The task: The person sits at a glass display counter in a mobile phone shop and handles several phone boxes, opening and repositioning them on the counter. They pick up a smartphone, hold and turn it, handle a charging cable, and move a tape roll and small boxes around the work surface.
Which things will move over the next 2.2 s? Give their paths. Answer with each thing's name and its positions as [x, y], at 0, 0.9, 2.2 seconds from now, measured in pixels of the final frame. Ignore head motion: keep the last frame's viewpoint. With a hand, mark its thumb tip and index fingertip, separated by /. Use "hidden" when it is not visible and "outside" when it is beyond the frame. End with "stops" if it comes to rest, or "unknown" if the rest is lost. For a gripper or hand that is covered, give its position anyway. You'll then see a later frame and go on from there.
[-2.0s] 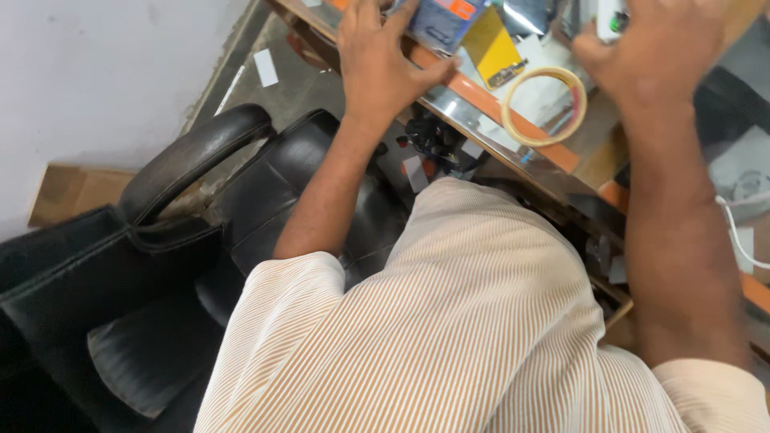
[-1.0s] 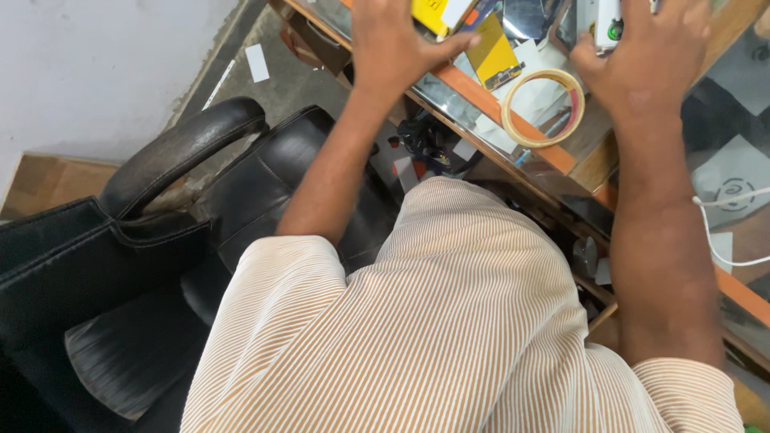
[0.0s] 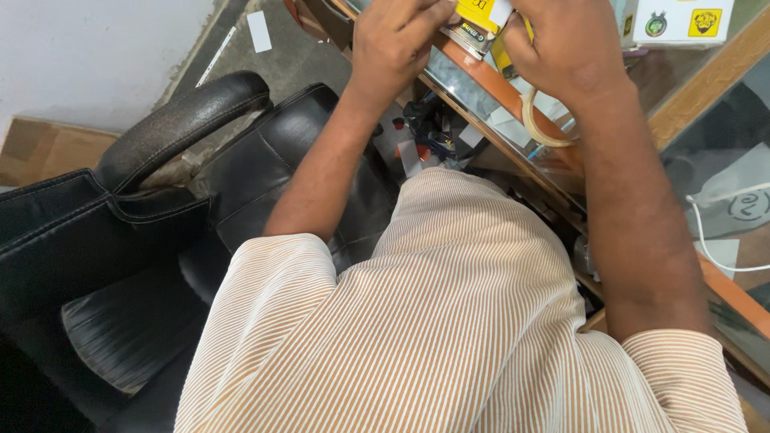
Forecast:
blue and orange box: [467, 40] [469, 49] [549, 67]
yellow and white box: [484, 16] [487, 16] [527, 64]
white box with green and yellow logos: [677, 22] [677, 22] [549, 24]
left hand: [430, 26]/[449, 1] [470, 26]/outside outside
right hand: [523, 26]/[517, 13] [506, 47]/[504, 11] outside/[566, 4]

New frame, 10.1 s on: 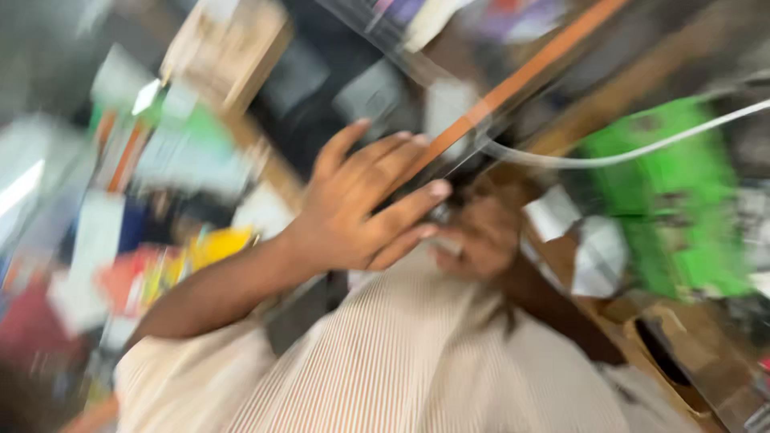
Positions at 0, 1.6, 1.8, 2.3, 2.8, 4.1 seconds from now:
black smartphone: hidden hidden [101, 385] [281, 194] [320, 179] [350, 162]
left hand: [431, 232]/[432, 191] outside [120, 388]/[100, 396] [289, 231]/[274, 216] [327, 220]/[312, 200] [361, 203]/[357, 197]
right hand: [432, 248]/[439, 235] [293, 230]/[266, 202] [292, 221]/[264, 189] [317, 208]/[286, 159] [347, 199]/[329, 141] [385, 213]/[381, 156]

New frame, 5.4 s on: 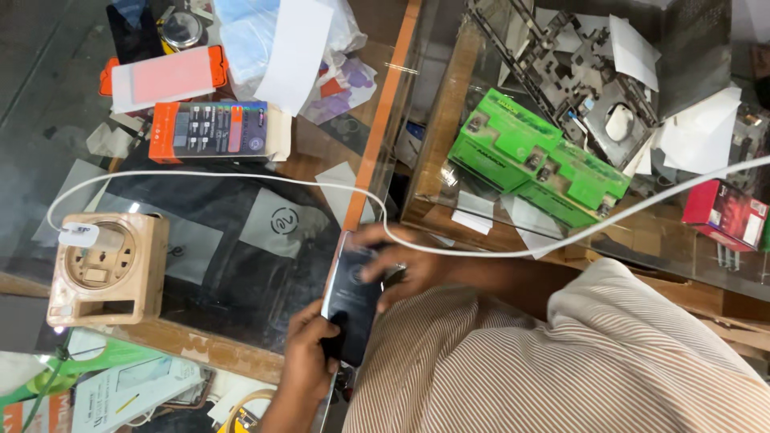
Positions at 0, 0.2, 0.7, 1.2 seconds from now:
black smartphone: [353, 298] [370, 321] [380, 372] [416, 347]
left hand: [331, 326]/[342, 311] [331, 337]/[350, 317] [369, 363]/[365, 363] [366, 349]/[363, 369]
right hand: [384, 308]/[364, 273] [416, 284]/[400, 283] [438, 375]/[395, 365] [457, 319]/[435, 328]

